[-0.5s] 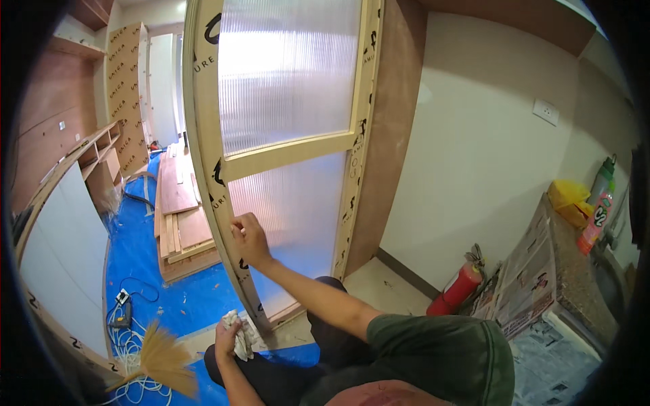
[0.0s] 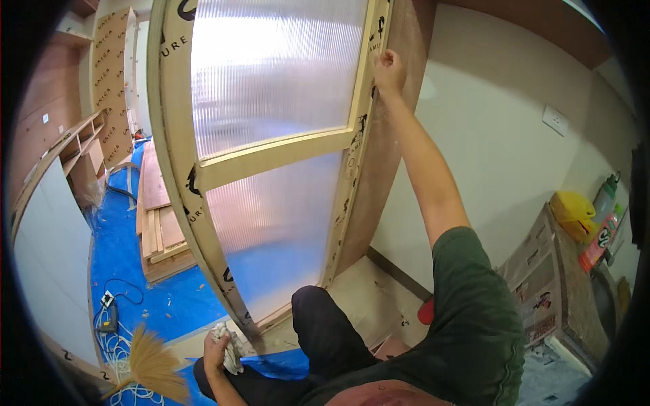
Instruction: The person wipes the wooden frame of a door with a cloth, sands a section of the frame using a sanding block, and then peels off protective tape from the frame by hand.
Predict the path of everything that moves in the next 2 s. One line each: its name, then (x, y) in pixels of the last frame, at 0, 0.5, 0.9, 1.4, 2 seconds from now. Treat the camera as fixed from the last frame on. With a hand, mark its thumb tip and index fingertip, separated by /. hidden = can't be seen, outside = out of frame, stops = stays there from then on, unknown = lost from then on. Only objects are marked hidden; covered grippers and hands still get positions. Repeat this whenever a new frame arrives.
left hand: (225, 335)/(223, 330) (230, 332)/(228, 328) (231, 332)/(229, 328) (233, 331)/(232, 326) (240, 334)/(236, 329)
right hand: (368, 55)/(378, 54) (365, 37)/(369, 42) (358, 41)/(364, 45) (366, 59)/(366, 59) (223, 263)/(224, 237)

